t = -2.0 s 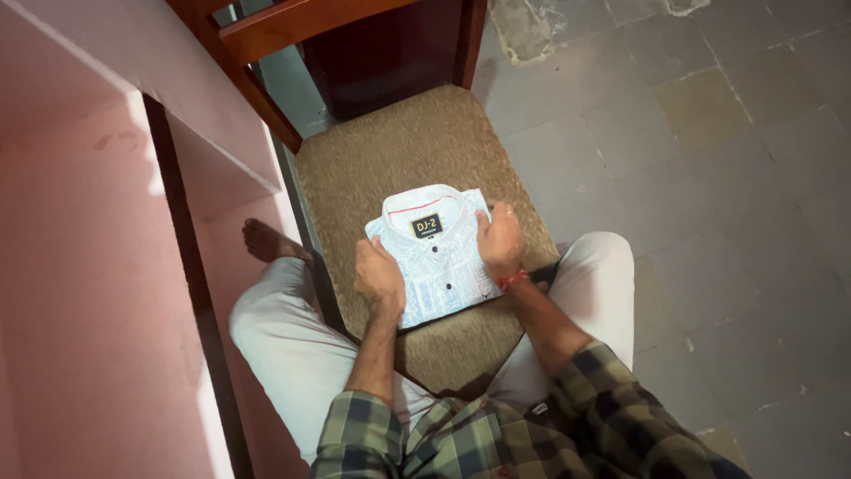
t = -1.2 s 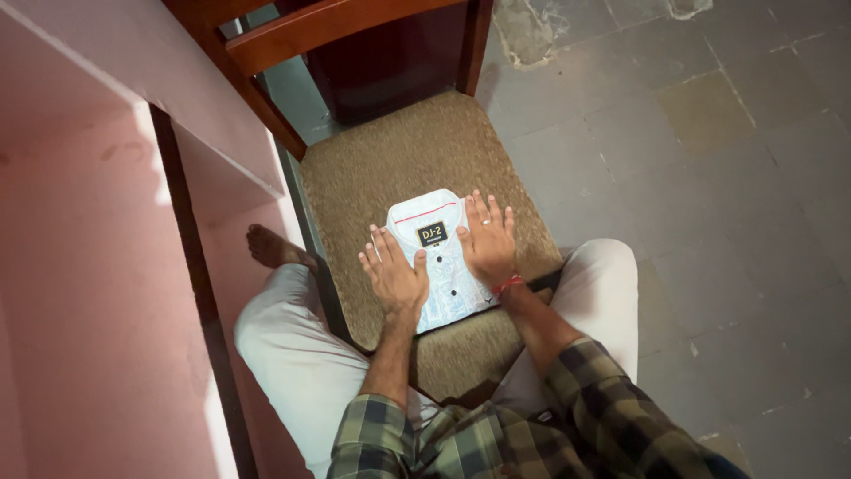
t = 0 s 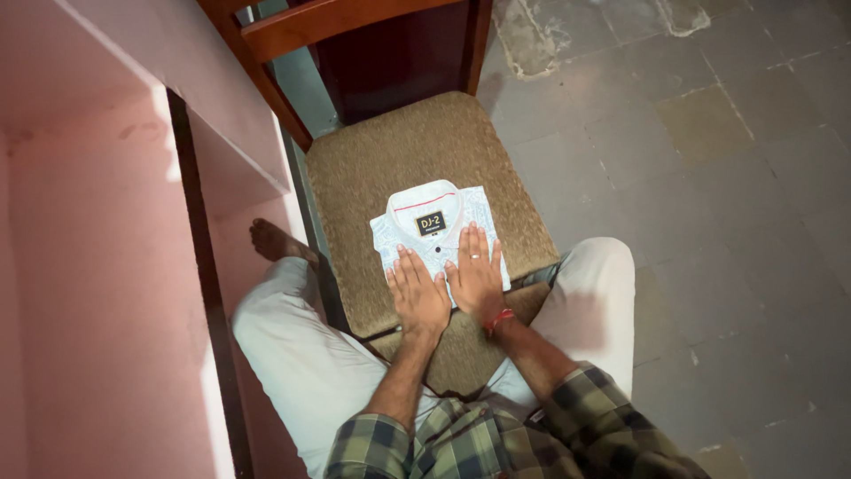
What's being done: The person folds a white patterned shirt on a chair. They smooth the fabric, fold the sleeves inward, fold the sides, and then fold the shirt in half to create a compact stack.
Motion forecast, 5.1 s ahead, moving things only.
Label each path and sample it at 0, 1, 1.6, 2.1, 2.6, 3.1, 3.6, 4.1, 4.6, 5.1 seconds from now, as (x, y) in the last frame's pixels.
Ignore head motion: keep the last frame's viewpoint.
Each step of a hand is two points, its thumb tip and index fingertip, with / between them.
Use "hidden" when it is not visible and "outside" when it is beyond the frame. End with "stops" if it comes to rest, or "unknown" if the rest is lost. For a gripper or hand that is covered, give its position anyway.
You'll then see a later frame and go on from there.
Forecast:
folded white patterned shirt: (439, 255) (441, 260) (437, 199) (432, 233) stops
left hand: (440, 275)/(407, 251) (396, 244)/(372, 235) (375, 231)/(379, 217) (416, 289)/(412, 292) (442, 214)/(415, 184) (420, 236)/(378, 216) (452, 215)/(414, 187) (461, 247)/(435, 215) (451, 259)/(412, 236) (432, 202)/(385, 191)
right hand: (449, 265)/(467, 231) (477, 227)/(497, 204) (502, 196)/(498, 180) (503, 243)/(493, 239) (439, 201)/(446, 166) (464, 217)/(479, 186) (471, 229)/(484, 199) (458, 209)/(466, 184) (436, 216)/(452, 182) (442, 204)/(457, 175)

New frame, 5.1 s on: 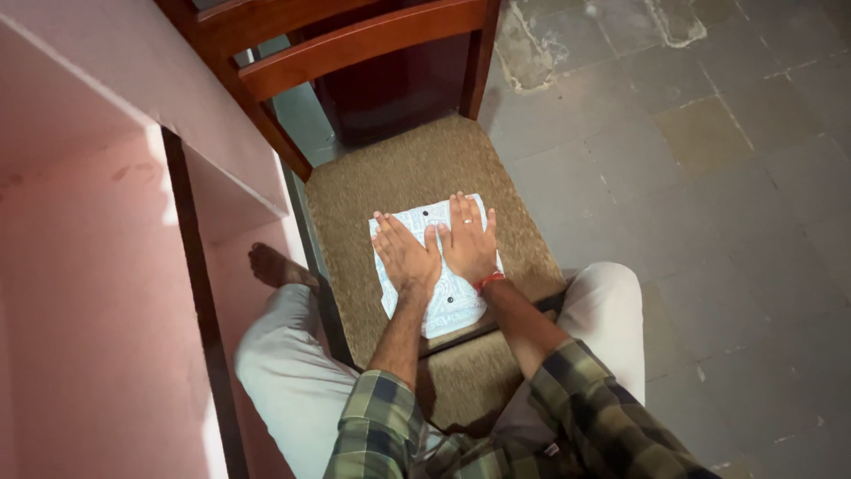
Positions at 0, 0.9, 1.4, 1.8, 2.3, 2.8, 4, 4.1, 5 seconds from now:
folded white patterned shirt: (437, 263) (437, 263) (437, 262) (425, 229) (436, 281) (435, 279) (439, 274) (437, 269) (462, 250)
left hand: (432, 227)/(384, 216) (421, 279)/(372, 265) (404, 274)/(391, 270) (386, 265)/(387, 249) (376, 305)/(392, 288) (426, 275)/(382, 251) (374, 267)/(376, 257) (347, 267)/(368, 251) (387, 239)/(372, 229)
right hand: (442, 229)/(457, 199) (464, 254)/(481, 223) (480, 244)/(499, 231) (480, 210)/(476, 202) (511, 270)/(492, 268) (441, 262)/(455, 219) (492, 250)/(489, 237) (506, 246)/(498, 229) (508, 258)/(486, 198)

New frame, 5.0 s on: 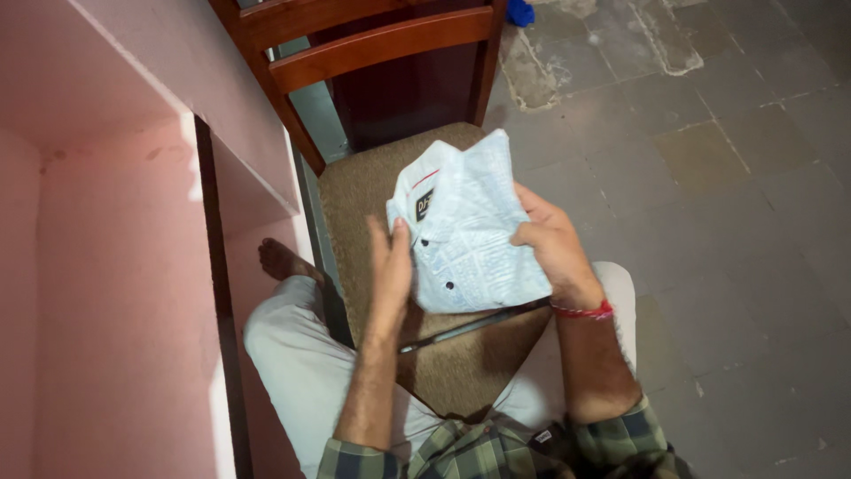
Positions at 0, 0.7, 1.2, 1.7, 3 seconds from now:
folded white patterned shirt: (468, 234) (447, 238) (436, 232) (452, 214) (451, 208)
left hand: (397, 225)/(382, 219) (392, 237)/(436, 206) (369, 229)/(422, 202) (379, 204)/(394, 188) (385, 212)/(381, 201)
right hand: (510, 239)/(491, 185) (439, 248)/(445, 197) (504, 210)/(489, 199) (521, 197)/(511, 179) (509, 217)/(506, 195)

